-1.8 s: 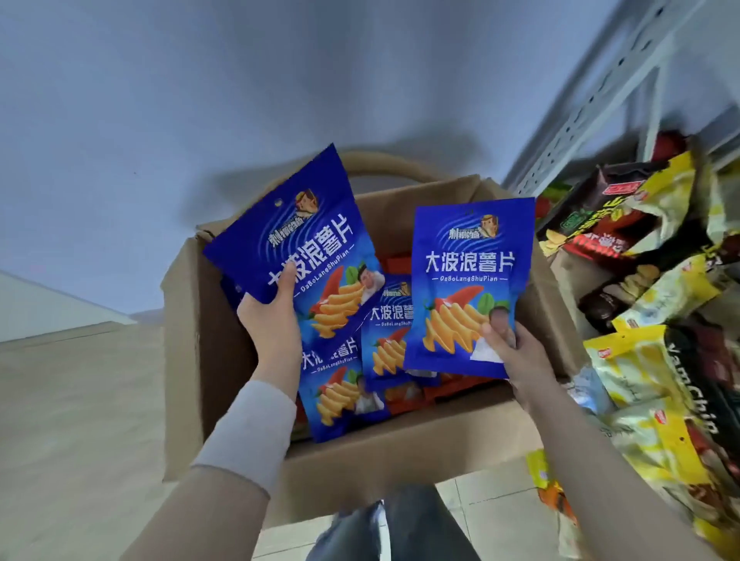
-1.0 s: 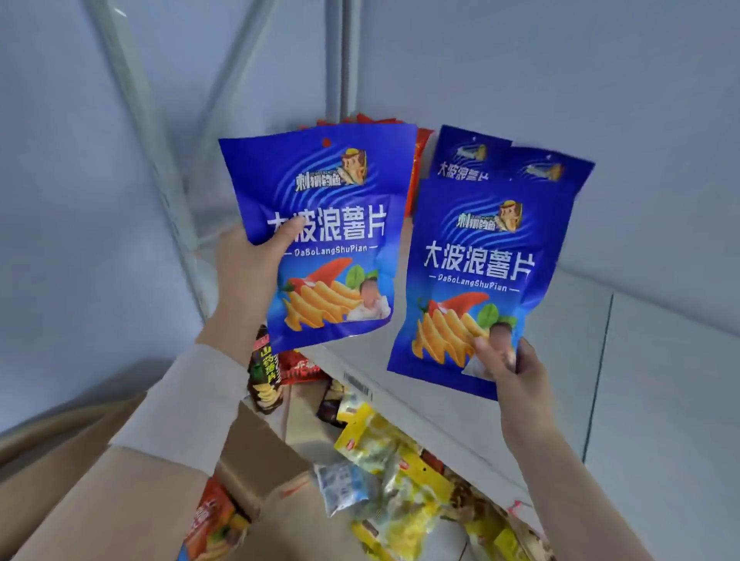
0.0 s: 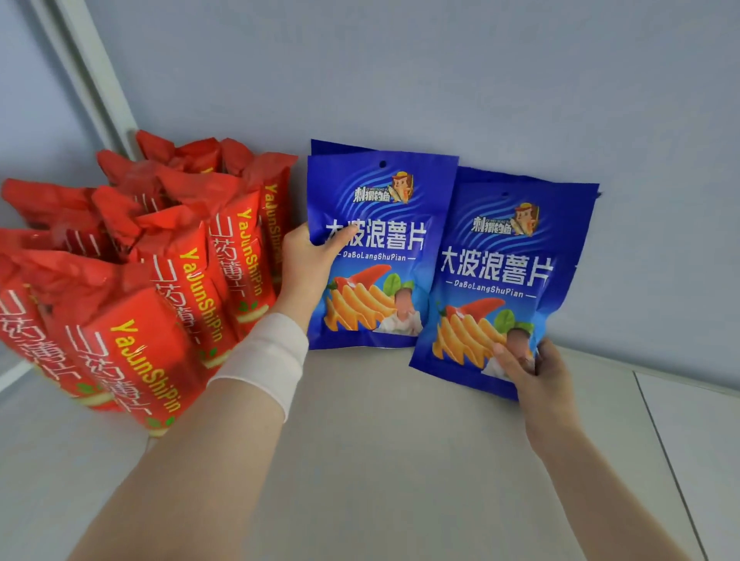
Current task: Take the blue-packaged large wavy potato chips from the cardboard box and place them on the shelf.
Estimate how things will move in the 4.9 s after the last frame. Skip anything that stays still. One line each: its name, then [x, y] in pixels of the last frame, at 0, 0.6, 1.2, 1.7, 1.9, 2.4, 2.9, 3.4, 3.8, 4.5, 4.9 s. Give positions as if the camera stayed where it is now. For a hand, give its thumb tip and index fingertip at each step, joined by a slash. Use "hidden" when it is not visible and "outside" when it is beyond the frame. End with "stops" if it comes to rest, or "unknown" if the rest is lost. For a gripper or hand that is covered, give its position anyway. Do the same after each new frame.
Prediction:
blue wavy chip bag: [375, 249] [369, 237] [358, 229] stops
blue wavy chip bag: [497, 287] [479, 264] [500, 270] stops
left hand: [353, 227]/[341, 222] [352, 204]/[312, 186] [385, 261]/[378, 224] outside unknown
right hand: [491, 345]/[503, 337] [472, 323]/[508, 318] [472, 343]/[530, 306] outside/[364, 542] outside unknown

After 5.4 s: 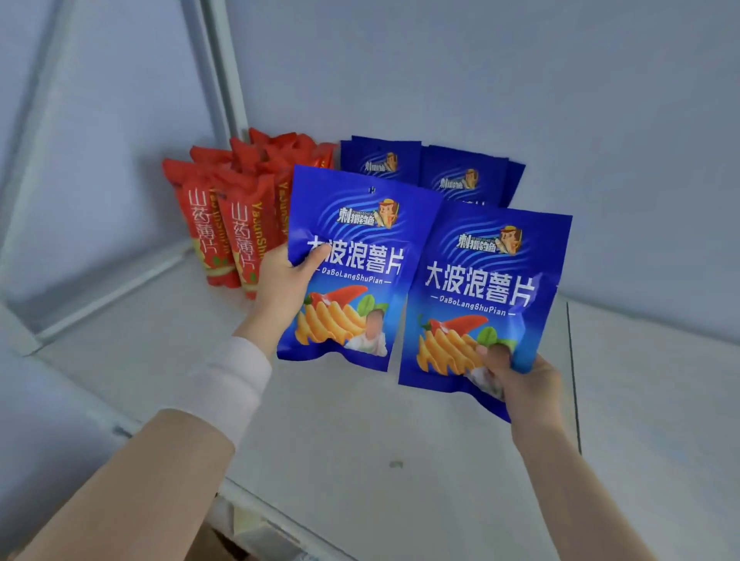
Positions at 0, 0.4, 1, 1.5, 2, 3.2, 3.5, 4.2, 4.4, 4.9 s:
blue wavy chip bag: [356, 268] [372, 219] [374, 222] [384, 183] stops
blue wavy chip bag: [483, 301] [457, 235] [458, 236] [458, 212] stops
left hand: [325, 243]/[320, 242] [352, 200]/[349, 199] [362, 202]/[328, 180] [372, 241]/[376, 218] [126, 448]/[127, 412] outside outside outside outside unknown
right hand: [481, 346]/[489, 355] [455, 266]/[461, 264] [455, 261]/[476, 258] [431, 266]/[464, 234] [229, 429]/[230, 384] outside outside outside outside outside

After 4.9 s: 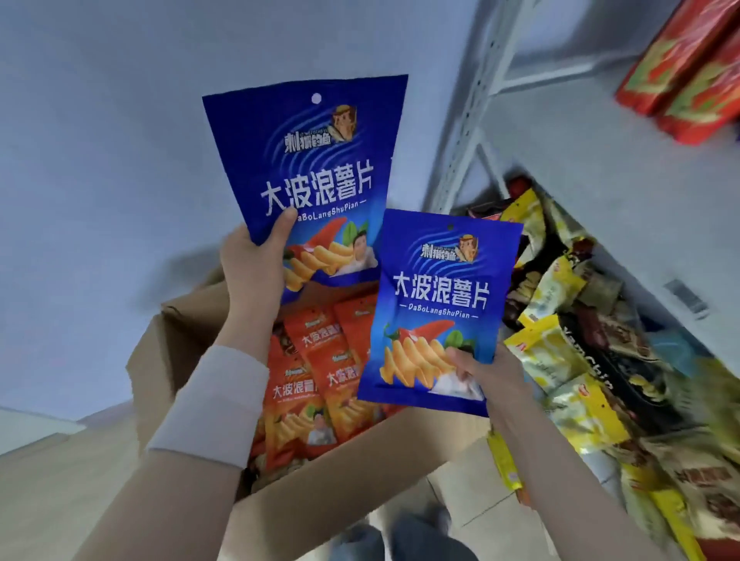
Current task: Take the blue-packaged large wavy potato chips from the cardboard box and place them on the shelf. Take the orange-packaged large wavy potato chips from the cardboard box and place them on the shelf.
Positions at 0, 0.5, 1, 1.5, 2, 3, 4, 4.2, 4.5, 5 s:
blue wavy chip bag: [318, 191] outside outside outside outside stops
blue wavy chip bag: [437, 310] outside outside outside outside outside stops
left hand: [290, 206]/[285, 213] outside outside outside outside [526, 220]/[520, 208] [339, 390]/[318, 386] [340, 382]/[320, 385] [350, 375]/[337, 382] [346, 376]/[328, 385]
right hand: [444, 350]/[459, 359] outside outside outside outside [606, 229]/[600, 205] [396, 371]/[408, 352] [392, 379]/[419, 352] [392, 378]/[421, 345] [401, 375]/[410, 374]

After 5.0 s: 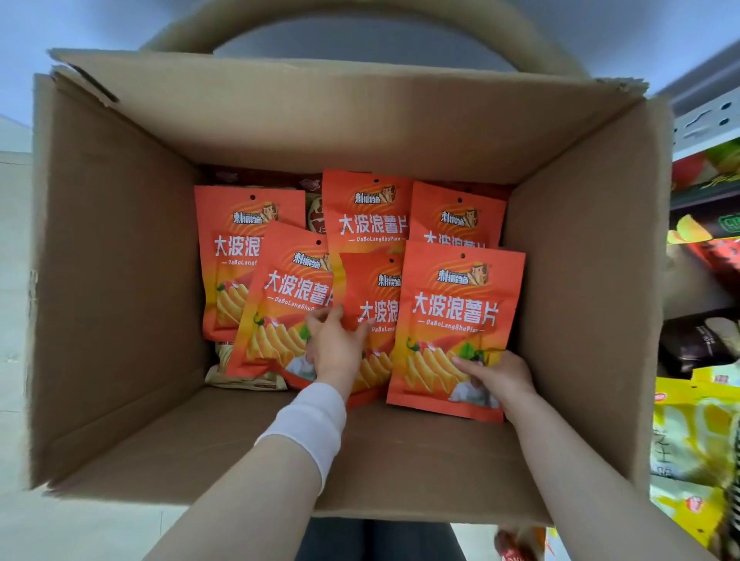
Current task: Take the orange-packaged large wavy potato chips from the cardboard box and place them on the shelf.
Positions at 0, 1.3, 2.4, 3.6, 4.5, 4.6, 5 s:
right hand: [450, 359]/[464, 358] outside unknown

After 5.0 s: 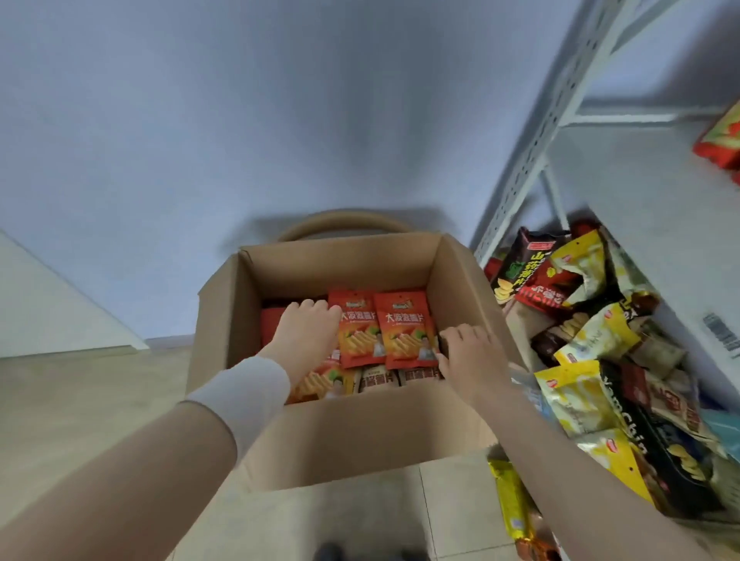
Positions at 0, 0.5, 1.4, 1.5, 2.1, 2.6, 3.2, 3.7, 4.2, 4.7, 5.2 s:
orange wavy chip bag: [356, 326] [356, 326] [354, 330] [353, 328] [339, 262] [728, 212] outside outside outside outside outside
orange wavy chip bag: [406, 329] [406, 329] [400, 330] [398, 328] [472, 304] outside hidden outside outside outside outside
left hand: [334, 328]/[337, 310] [333, 352]/[324, 345] [356, 319]/[349, 322] [354, 319]/[348, 324] [339, 256]/[333, 255] outside outside outside outside outside outside
right hand: [438, 346]/[440, 330] [405, 351]/[417, 338] [406, 342]/[421, 350] [403, 343]/[410, 351] [462, 337]/[472, 337] outside unknown

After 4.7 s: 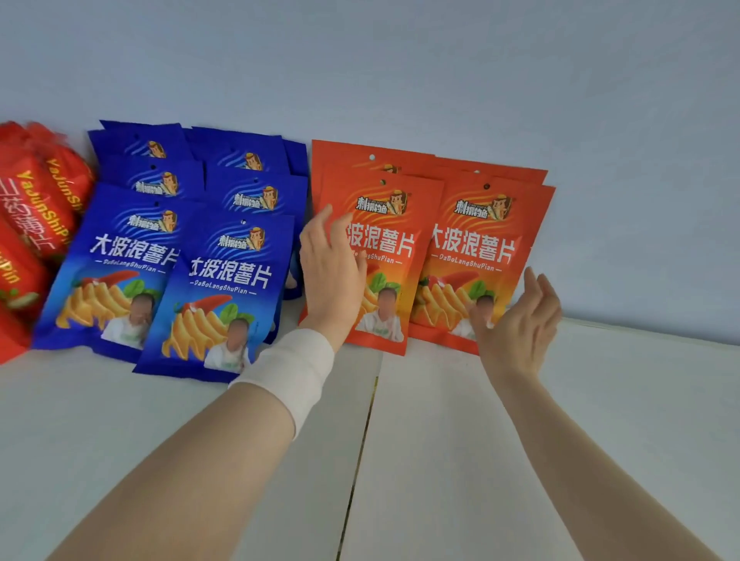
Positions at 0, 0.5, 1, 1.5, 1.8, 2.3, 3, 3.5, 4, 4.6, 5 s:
orange wavy chip bag: outside outside outside outside outside outside outside hidden hidden [266, 415] [335, 298]
orange wavy chip bag: outside outside outside outside outside outside outside outside outside [524, 447] [485, 314]
left hand: [362, 250]/[347, 214] outside/[145, 502] unknown
right hand: [482, 301]/[529, 272] [265, 529]/[261, 462] unknown

